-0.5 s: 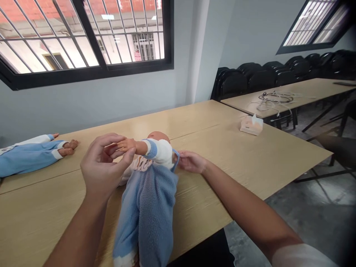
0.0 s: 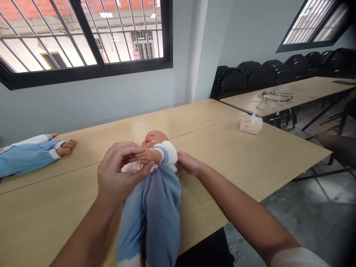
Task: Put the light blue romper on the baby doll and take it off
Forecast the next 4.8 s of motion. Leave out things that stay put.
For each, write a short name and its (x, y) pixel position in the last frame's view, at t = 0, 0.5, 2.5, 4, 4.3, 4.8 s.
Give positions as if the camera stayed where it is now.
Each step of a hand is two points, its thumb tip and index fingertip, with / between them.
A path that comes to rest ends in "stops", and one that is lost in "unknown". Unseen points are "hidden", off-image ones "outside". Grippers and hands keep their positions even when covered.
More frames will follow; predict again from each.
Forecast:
baby doll in white top: (152, 176) (154, 176) hidden (156, 187) (156, 180) (157, 177)
light blue romper: (149, 203) (152, 204) (157, 195) (157, 195) (157, 195) (159, 189)

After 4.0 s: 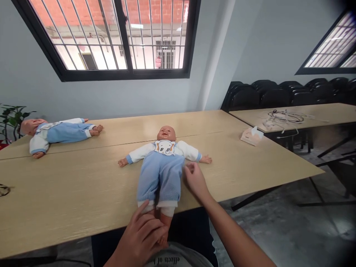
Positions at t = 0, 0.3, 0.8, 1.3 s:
left hand: (166, 234)/(168, 228) (172, 224)/(174, 218) (169, 224)/(169, 213) (146, 202)/(146, 202)
right hand: (185, 167)/(186, 166) (179, 200)/(180, 193) (181, 206)/(178, 207) (153, 225)/(150, 221)

